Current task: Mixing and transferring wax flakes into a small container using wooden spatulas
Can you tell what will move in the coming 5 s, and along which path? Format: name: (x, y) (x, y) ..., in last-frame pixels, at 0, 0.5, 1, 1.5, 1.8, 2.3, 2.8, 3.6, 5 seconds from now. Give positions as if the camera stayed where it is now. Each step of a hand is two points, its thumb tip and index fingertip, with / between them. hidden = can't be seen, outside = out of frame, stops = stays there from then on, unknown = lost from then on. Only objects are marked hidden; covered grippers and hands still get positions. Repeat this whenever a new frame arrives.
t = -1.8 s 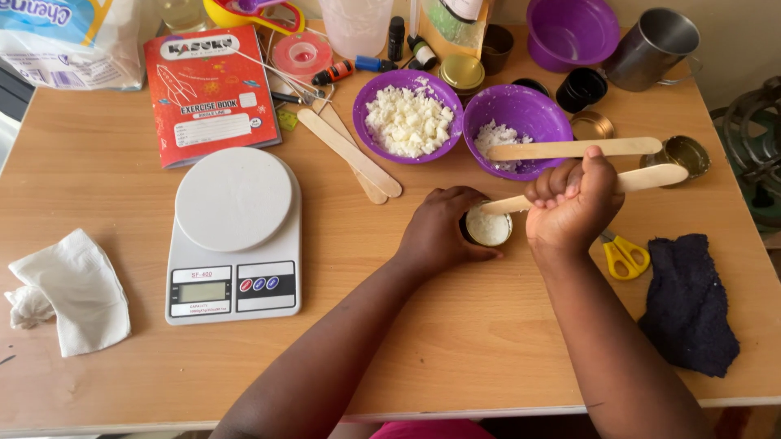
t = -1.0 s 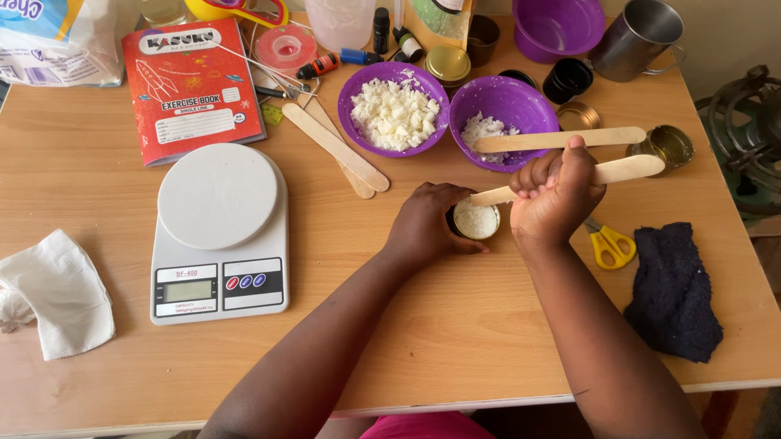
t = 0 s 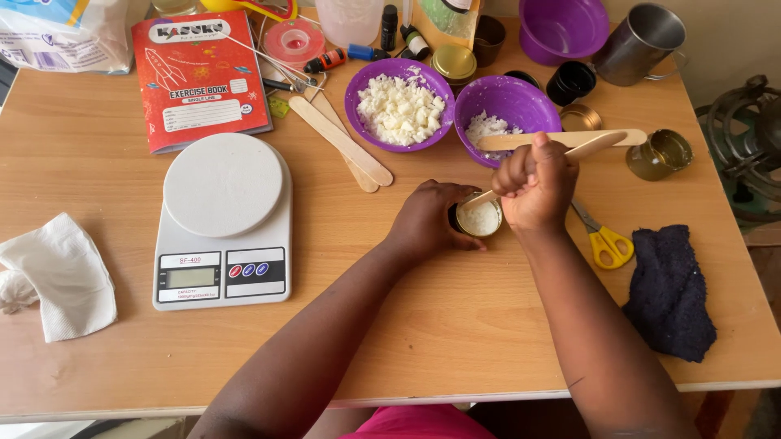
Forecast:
wooden spatula: (543, 169) (564, 178) (555, 175) (532, 177) (562, 175) (550, 173) (521, 178) (549, 176) (524, 168)
left hand: (478, 249)/(477, 193) (484, 249)/(479, 194) (481, 252)/(477, 196) (479, 256)/(481, 202) (479, 256)/(480, 201) (480, 255)/(481, 200) (479, 254)/(474, 203) (482, 256)/(481, 199) (478, 256)/(469, 210)
right hand: (541, 133)/(533, 182) (582, 130)/(543, 173) (575, 127)/(541, 179) (523, 148)/(523, 195) (569, 127)/(542, 177) (563, 127)/(535, 173) (499, 153)/(501, 198) (555, 136)/(520, 170) (521, 148)/(505, 190)

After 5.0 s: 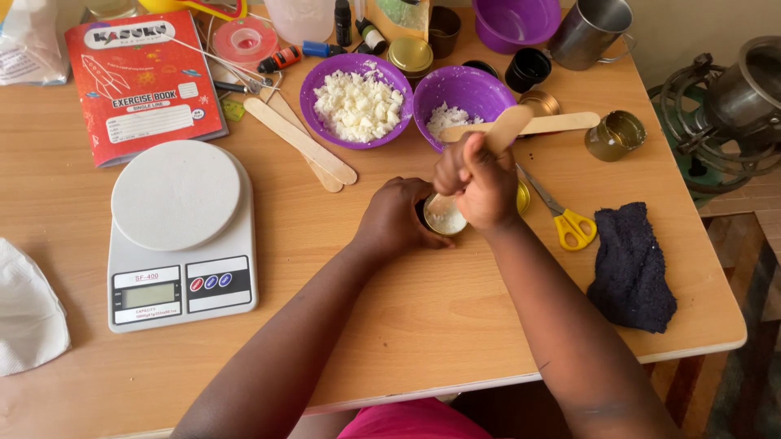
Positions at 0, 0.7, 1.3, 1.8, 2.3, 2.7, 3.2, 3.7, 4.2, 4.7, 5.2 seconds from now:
wooden spatula: (482, 155) (503, 154) (506, 163) (499, 164) (493, 161) (482, 168) (519, 156) (523, 159) (506, 154) (490, 154) (519, 164)
left hand: (448, 247)/(436, 201) (455, 255)/(434, 195) (453, 249)/(440, 195) (450, 248)/(440, 196) (444, 250)/(444, 193) (444, 253)/(444, 200) (454, 261)/(441, 194) (450, 246)/(445, 187) (455, 245)/(449, 196) (452, 249)/(447, 199) (451, 236)/(433, 189)
right hand: (477, 136)/(467, 179) (489, 123)/(487, 136) (495, 122)/(487, 151) (513, 119)/(477, 163) (511, 116)/(487, 165) (496, 134)/(477, 175) (539, 108)/(519, 155) (536, 111)/(511, 157) (519, 110)/(491, 142) (511, 117)/(481, 157) (505, 116)/(488, 160)

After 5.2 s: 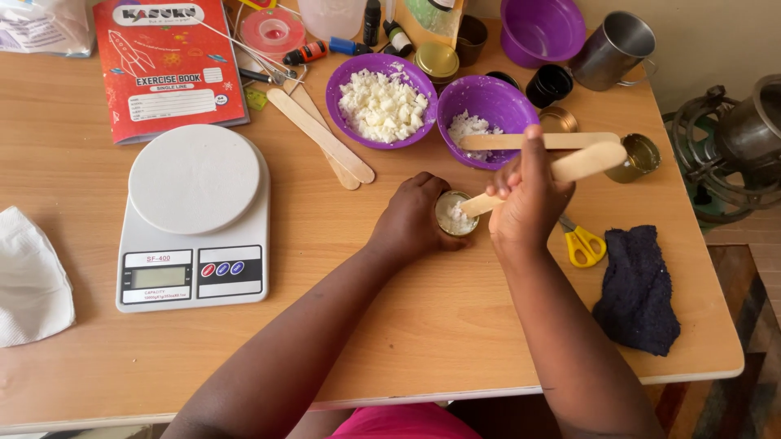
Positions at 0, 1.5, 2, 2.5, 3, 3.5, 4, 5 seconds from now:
wooden spatula: (543, 178) (512, 176) (522, 170) (517, 168) (510, 161) (493, 166) (533, 167) (505, 161)
right hand: (534, 129)/(512, 171) (494, 147)/(491, 195) (516, 131)/(500, 185) (530, 129)/(497, 163) (514, 124)/(483, 161) (479, 142)/(476, 188) (554, 128)/(510, 170) (515, 136)/(483, 170)

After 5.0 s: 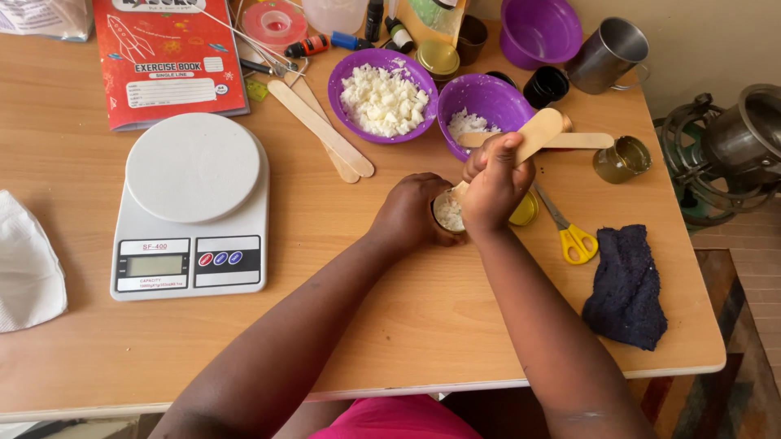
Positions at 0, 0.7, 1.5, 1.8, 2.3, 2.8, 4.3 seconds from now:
wooden spatula: (506, 155) (497, 165) (476, 138) (493, 137) (509, 151) (516, 154) (519, 155)
right hand: (516, 130)/(484, 163) (514, 152)/(482, 189) (471, 106)/(468, 154) (493, 94)/(483, 146) (511, 120)/(490, 163) (526, 128)/(492, 151) (525, 122)/(496, 168)

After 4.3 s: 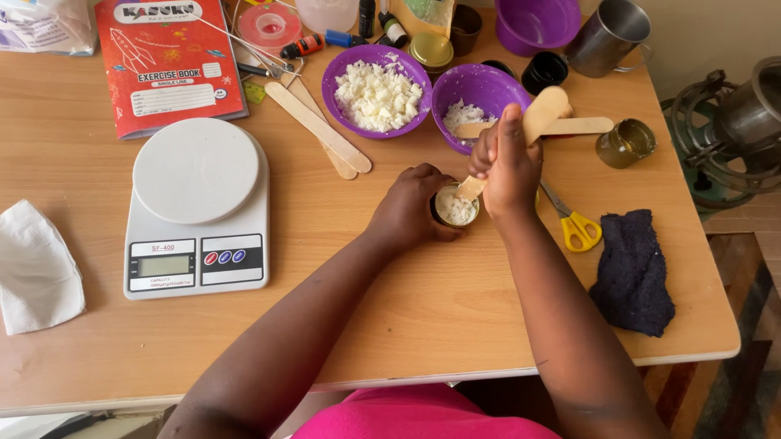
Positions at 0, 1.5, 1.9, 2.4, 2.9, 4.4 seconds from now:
small round metal tin of wax: (455, 206) (493, 77) (488, 75) (486, 73) (480, 74) (469, 77)
wooden spatula: (511, 144) (545, 152) (549, 145) (558, 137) (522, 155) (574, 134)
left hand: (459, 232)/(459, 184) (476, 88)/(518, 71) (467, 86)/(509, 67) (473, 86)/(511, 73) (486, 99)/(508, 77) (448, 100)/(473, 37)
right hand: (516, 110)/(490, 158) (519, 125)/(505, 115) (529, 118)/(519, 113) (540, 110)/(511, 113) (500, 132)/(490, 124) (575, 107)/(540, 107)

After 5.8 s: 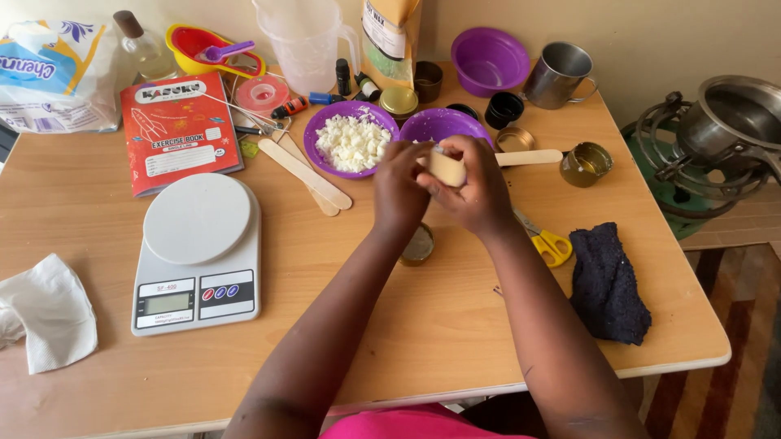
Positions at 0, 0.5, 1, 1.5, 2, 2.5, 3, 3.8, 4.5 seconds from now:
wooden spatula: (439, 165) (382, 164) (381, 166) (385, 165) (389, 168) stops
left hand: (432, 161)/(431, 144) (404, 154)/(398, 150) (398, 151)/(391, 148) (406, 153)/(399, 149) (408, 153)/(406, 152) (407, 152)/(406, 154) (402, 151)/(399, 154) (409, 154)/(408, 156) (412, 152)/(410, 155)
right hand: (420, 178)/(445, 146) (534, 140)/(560, 134) (501, 134)/(487, 132) (498, 141)/(483, 142) (495, 145)/(478, 147) (488, 145)/(473, 149) (516, 143)/(499, 145) (485, 149)/(472, 154) (482, 147)/(468, 150)

